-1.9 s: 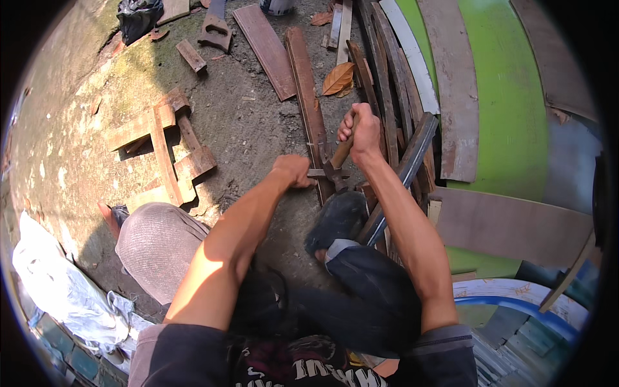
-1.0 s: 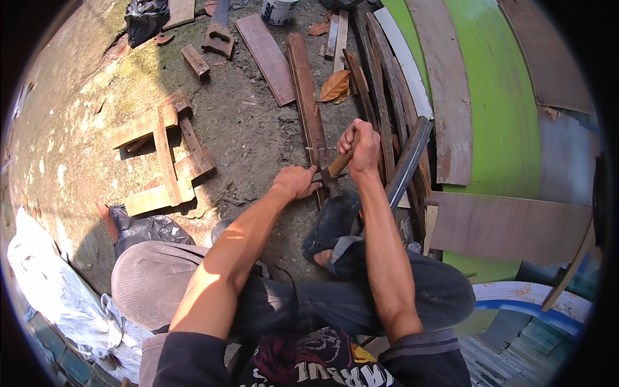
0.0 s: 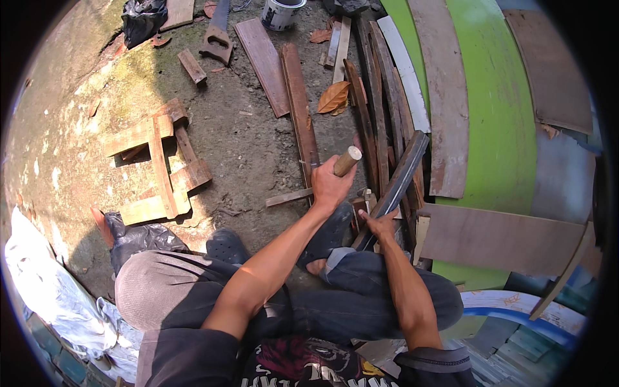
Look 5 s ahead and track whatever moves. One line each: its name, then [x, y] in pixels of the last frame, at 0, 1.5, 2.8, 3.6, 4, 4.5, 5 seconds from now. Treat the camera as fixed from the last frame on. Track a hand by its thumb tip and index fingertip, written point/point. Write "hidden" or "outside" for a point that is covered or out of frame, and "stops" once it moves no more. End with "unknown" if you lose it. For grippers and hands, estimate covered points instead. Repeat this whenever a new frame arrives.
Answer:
claw hammer with wooden handle: [339, 171] [320, 173] [321, 185] [325, 199] [323, 199] [322, 200] [315, 199]
thick dark beam with white stripe: [395, 192] [329, 147] [332, 127] [365, 73] [343, 140] [354, 129] [352, 99]
left hand: [354, 161]/[345, 167] [334, 172]/[326, 178] [334, 181]/[327, 179] [335, 188]/[325, 196] [333, 190]/[326, 194] [331, 188]/[322, 197] [323, 187]/[319, 192]
right hand: [361, 214]/[399, 208] [374, 148]/[373, 127] [386, 157]/[387, 132] [407, 133]/[411, 113] [402, 173]/[408, 146] [388, 175]/[396, 156] [387, 152]/[391, 134]

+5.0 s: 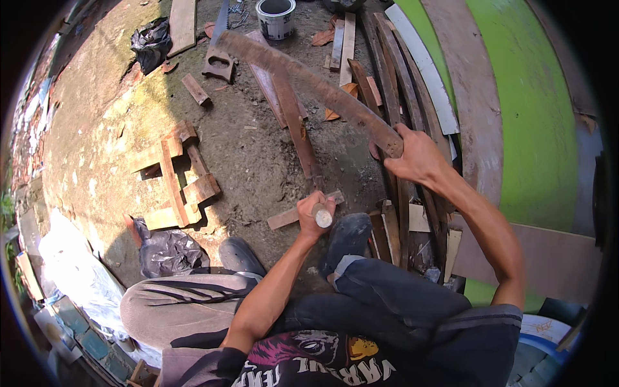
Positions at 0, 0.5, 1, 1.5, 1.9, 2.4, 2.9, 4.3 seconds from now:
claw hammer with wooden handle: [320, 213] [308, 219] [308, 220] [315, 240] [308, 222] [306, 241] [323, 237] [299, 219]
thick dark beam with white stripe: [346, 104] [340, 104] [332, 178] [323, 216] [320, 170] [319, 217] [319, 212] [355, 122]
left hand: [330, 200]/[324, 206] [321, 201]/[316, 207] [321, 203]/[316, 204] [311, 210]/[307, 209] [318, 203]/[314, 210] [322, 212]/[316, 207] [318, 211]/[315, 211] [317, 206]/[309, 208]
right hand: [393, 162]/[400, 140] [387, 159]/[389, 134] [393, 194]/[389, 165] [394, 204]/[385, 178] [379, 182]/[373, 157] [383, 202]/[377, 173] [390, 209]/[381, 182] [364, 148]/[379, 136]

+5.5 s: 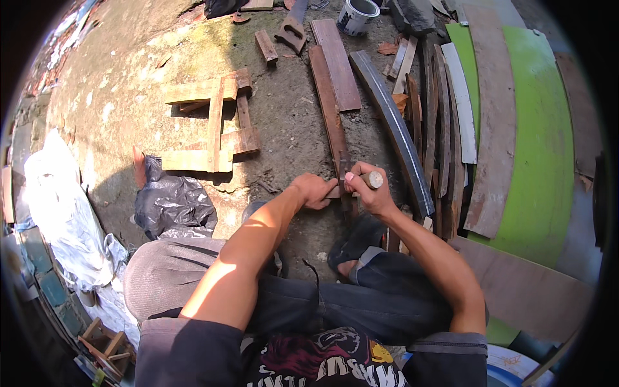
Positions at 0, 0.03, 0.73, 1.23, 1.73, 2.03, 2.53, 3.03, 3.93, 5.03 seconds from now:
claw hammer with wooden handle: [364, 180] [364, 178] [367, 160] [362, 163] [361, 164] [361, 160] [358, 146] [352, 158] [360, 147] [354, 146]
thick dark beam with white stripe: [398, 131] [398, 131] [398, 131] [398, 131] [398, 131] [398, 131] [398, 131] [398, 131] [398, 131] [392, 102]
thin flat wood strip: [334, 193] [334, 192] [285, 111] stops
short wooden block: [266, 46] [266, 46] [266, 46] [264, 42] [294, 180] [323, 190] [338, 194] [334, 184] hidden [345, 184]
left hand: [327, 204]/[327, 188] [327, 203]/[328, 188] [293, 115]/[276, 104] [278, 49]/[264, 56] [296, 173]/[289, 177] [320, 190]/[319, 187] [337, 194]/[334, 185] [333, 183]/[332, 170] [354, 122]/[365, 129] [368, 149]/[360, 162]
right hand: [345, 177]/[351, 187] [345, 174]/[351, 185] [351, 142]/[358, 164] [351, 141]/[357, 162] [367, 116]/[369, 140] [363, 106]/[369, 131] [345, 91]/[355, 113] [339, 111]/[351, 132] [368, 131]/[360, 142] [414, 144]/[424, 120]

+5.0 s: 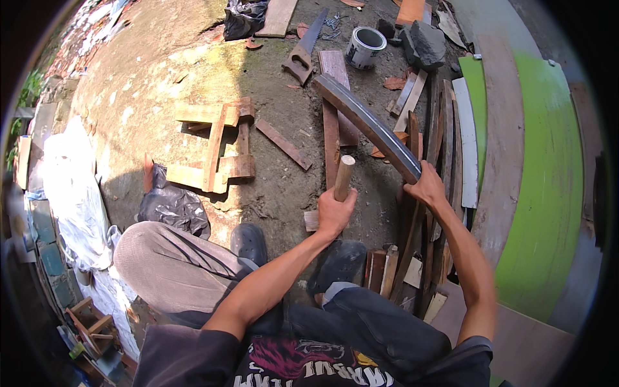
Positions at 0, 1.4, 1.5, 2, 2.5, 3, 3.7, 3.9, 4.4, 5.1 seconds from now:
claw hammer with wooden handle: [341, 186] [323, 201] [319, 200] [313, 203] [309, 209] [312, 204] [322, 199] [332, 194] [336, 198] [331, 203]
thick dark beam with white stripe: [389, 143] [397, 139] [407, 124] [392, 131] [367, 176] [368, 175] [401, 158] [401, 168] [405, 170] [375, 118]
left hand: [355, 190]/[347, 202] [337, 201]/[331, 210] [335, 201]/[329, 210] [329, 202]/[323, 211] [328, 199]/[323, 208] [330, 202]/[324, 211] [337, 199]/[330, 209] [348, 194]/[339, 205] [354, 186]/[348, 198] [349, 196]/[345, 203]
right hand: [408, 187]/[422, 163] [417, 173]/[421, 151] [415, 165]/[421, 144] [410, 168]/[410, 142] [396, 187]/[392, 162] [391, 194]/[386, 165] [403, 198]/[420, 184] [401, 206]/[419, 195] [407, 207]/[420, 198] [410, 157]/[411, 132]

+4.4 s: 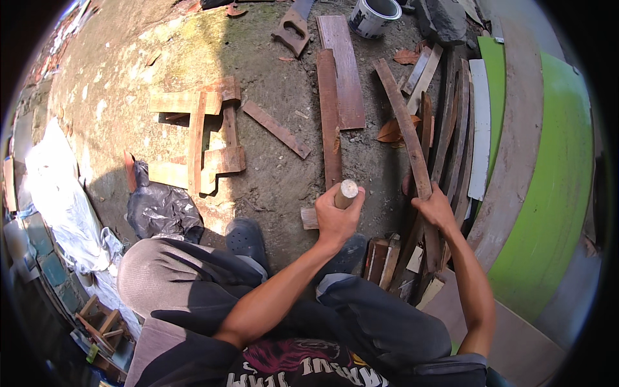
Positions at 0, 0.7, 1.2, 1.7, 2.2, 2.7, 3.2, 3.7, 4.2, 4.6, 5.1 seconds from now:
thick dark beam with white stripe: [416, 160] [391, 106] [368, 115] [372, 120] [388, 131] [399, 136] [361, 175] [370, 165] [352, 154] [408, 132] [410, 140]
left hand: [362, 188]/[355, 199] [355, 194]/[350, 200] [363, 192]/[354, 190] [361, 190]/[351, 190] [362, 191]/[354, 204] [355, 195]/[350, 198] [351, 201]/[346, 202] [354, 209]/[348, 204] [353, 200]/[348, 196] [366, 178]/[356, 190] [346, 168]/[352, 169]
right hand: [416, 201]/[429, 188] [428, 156]/[430, 124] [405, 150]/[401, 113] [404, 157]/[412, 133] [417, 169]/[427, 148] [433, 182]/[440, 156] [422, 195]/[424, 166] [431, 181]/[427, 151] [420, 181]/[422, 146] [423, 176]/[436, 158] [398, 153]/[410, 143]

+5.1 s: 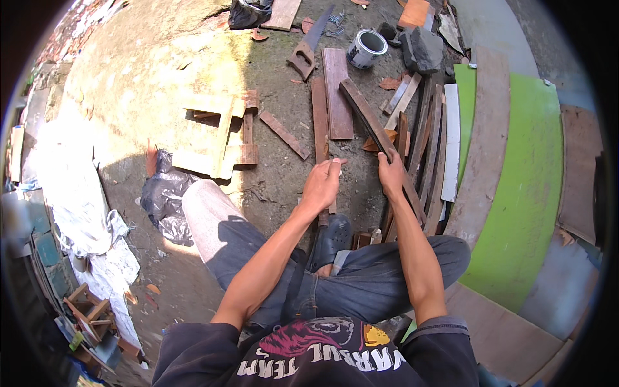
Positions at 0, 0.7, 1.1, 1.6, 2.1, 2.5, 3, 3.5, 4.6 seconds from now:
claw hammer with wooden handle: [332, 182] [325, 176] [323, 183] [355, 219] [404, 227] [405, 245] [406, 261] [392, 268] [374, 173]
thick dark beam with white stripe: [387, 147] [399, 164] stops
short wooden block: [310, 207] [310, 207] [310, 207] [310, 207] [310, 207] [310, 207] [310, 207] [310, 207] [296, 200]
long reddish-brown plank with nails: [321, 143] [317, 150] [314, 154] [322, 123] [319, 156] [326, 160] stops
left hand: [337, 161]/[341, 165] [327, 108]/[305, 85] [323, 108]/[305, 85] [325, 93]/[308, 70] [347, 128]/[327, 104] [372, 191]/[367, 197] [330, 252]/[333, 249] [335, 139]/[322, 128] [308, 189]/[289, 184]
right hand: [377, 157]/[388, 151] [314, 160]/[311, 178] [313, 165]/[315, 185] [323, 235]/[332, 251] [444, 253]/[425, 263] [448, 269]/[430, 277] [443, 277]/[426, 287] [432, 266]/[414, 283] [381, 145]/[379, 163]

